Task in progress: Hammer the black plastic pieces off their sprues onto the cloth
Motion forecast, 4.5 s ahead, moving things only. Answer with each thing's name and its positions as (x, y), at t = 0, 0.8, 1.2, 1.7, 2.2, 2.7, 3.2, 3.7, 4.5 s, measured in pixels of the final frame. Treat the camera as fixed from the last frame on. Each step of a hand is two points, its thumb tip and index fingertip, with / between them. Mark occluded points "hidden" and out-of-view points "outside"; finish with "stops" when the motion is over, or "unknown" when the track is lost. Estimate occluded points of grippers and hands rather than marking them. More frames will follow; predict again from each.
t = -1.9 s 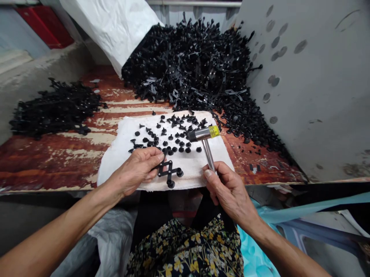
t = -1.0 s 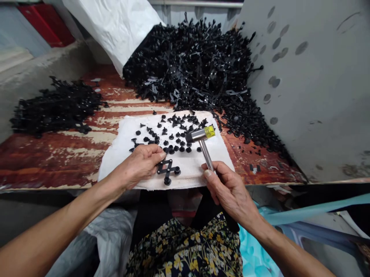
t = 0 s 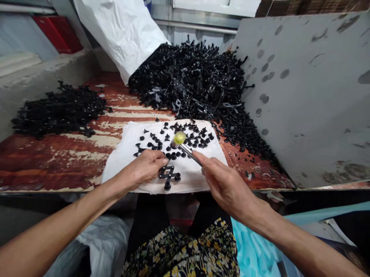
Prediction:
small hammer with yellow and black tips: (192, 155) (207, 152) (220, 153) (211, 157) (214, 156) (212, 157) stops
black plastic lattice piece: (167, 172) (172, 183) (191, 169) (175, 169) (171, 164) stops
left hand: (168, 160)/(164, 166) (180, 171)/(171, 178) (177, 158)/(168, 166) (186, 162)/(177, 168) (179, 158)/(174, 164) stops
right hand: (209, 171)/(191, 150) (202, 169)/(197, 162) (207, 167)/(208, 169) (209, 169)/(204, 170) (212, 166)/(208, 170) stops

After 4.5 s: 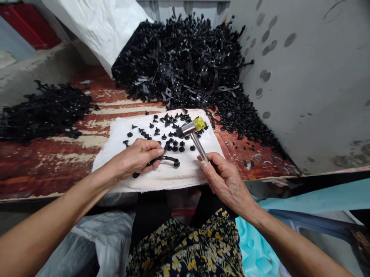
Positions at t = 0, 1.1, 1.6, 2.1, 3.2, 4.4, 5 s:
small hammer with yellow and black tips: (200, 149) (182, 147) (233, 149) (236, 147) (257, 145) (206, 172) (226, 161)
black plastic lattice piece: (156, 159) (155, 162) (130, 157) hidden hidden hidden hidden
black plastic lattice piece: hidden hidden hidden hidden (216, 117) (183, 184) (167, 157)
left hand: (166, 154)/(159, 162) (165, 156)/(157, 165) (148, 145)/(139, 152) unknown
right hand: (202, 162)/(197, 163) (202, 164)/(182, 145) (226, 149)/(228, 143) (232, 146)/(231, 140) (252, 145)/(245, 148) (199, 181)/(198, 180) (215, 165)/(216, 170)

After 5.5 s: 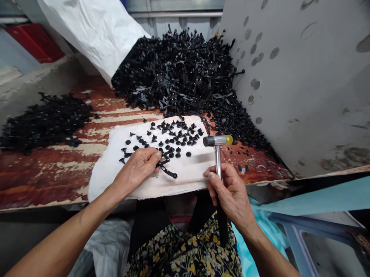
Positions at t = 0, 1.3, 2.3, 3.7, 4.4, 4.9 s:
small hammer with yellow and black tips: (219, 166) (218, 166) (196, 158) (204, 155) (223, 157) (223, 156)
black plastic lattice piece: (162, 162) (163, 163) (161, 163) (181, 172) (166, 158) (167, 157)
left hand: (163, 153)/(158, 164) (161, 153)/(156, 165) (161, 153)/(150, 160) (177, 167)/(169, 159) (170, 153)/(166, 154) (170, 153)/(166, 153)
right hand: (208, 171)/(210, 174) (208, 171)/(209, 175) (205, 173)/(188, 150) (190, 167)/(193, 169) (213, 163)/(214, 169) (214, 163)/(215, 170)

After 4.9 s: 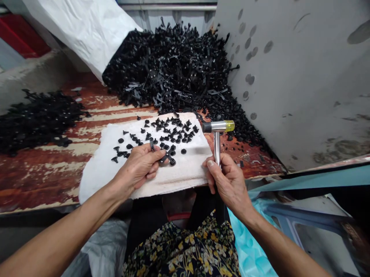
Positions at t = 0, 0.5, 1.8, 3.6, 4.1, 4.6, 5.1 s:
small hammer with yellow and black tips: (217, 152) (212, 153) (187, 156) hidden hidden hidden (210, 149)
black plastic lattice piece: (161, 155) (161, 154) (161, 156) (178, 165) stops
left hand: (164, 151)/(160, 151) (164, 150)/(158, 149) (165, 151)/(158, 150) (183, 153)/(174, 165) (182, 153)/(174, 165) (181, 154)/(174, 163) (181, 155)/(172, 162)
right hand: (208, 160)/(209, 167) (206, 163)/(204, 166) (205, 171)/(185, 148) unknown

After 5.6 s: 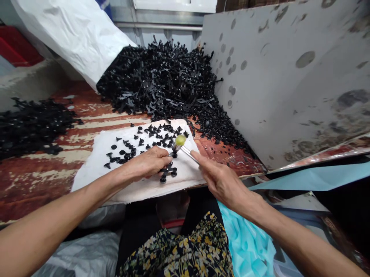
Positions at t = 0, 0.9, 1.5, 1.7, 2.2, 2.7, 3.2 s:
small hammer with yellow and black tips: (190, 154) (202, 149) (194, 152) (191, 153) (199, 149) stops
black plastic lattice piece: (168, 168) (168, 169) (169, 170) (162, 171) (157, 162) stops
left hand: (172, 159)/(164, 165) (176, 162)/(166, 169) (170, 167)/(163, 184) (172, 162)/(163, 174) (171, 158)/(159, 164) (172, 156)/(157, 163) (169, 158)/(158, 166)
right hand: (206, 166)/(190, 146) (202, 163)/(193, 149) (185, 161)/(189, 167) (185, 163)/(188, 170) (197, 159)/(197, 164) stops

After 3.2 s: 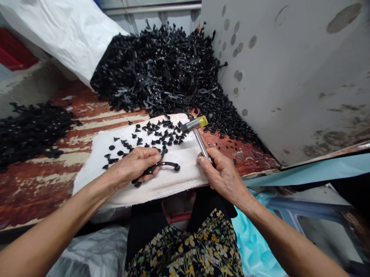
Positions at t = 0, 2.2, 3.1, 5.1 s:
small hammer with yellow and black tips: (202, 146) (226, 142) hidden (225, 147)
left hand: (168, 158)/(157, 167) (153, 92)/(149, 95) (98, 110)/(95, 106) unknown
right hand: (200, 157)/(201, 164) (219, 143)/(216, 144) unknown

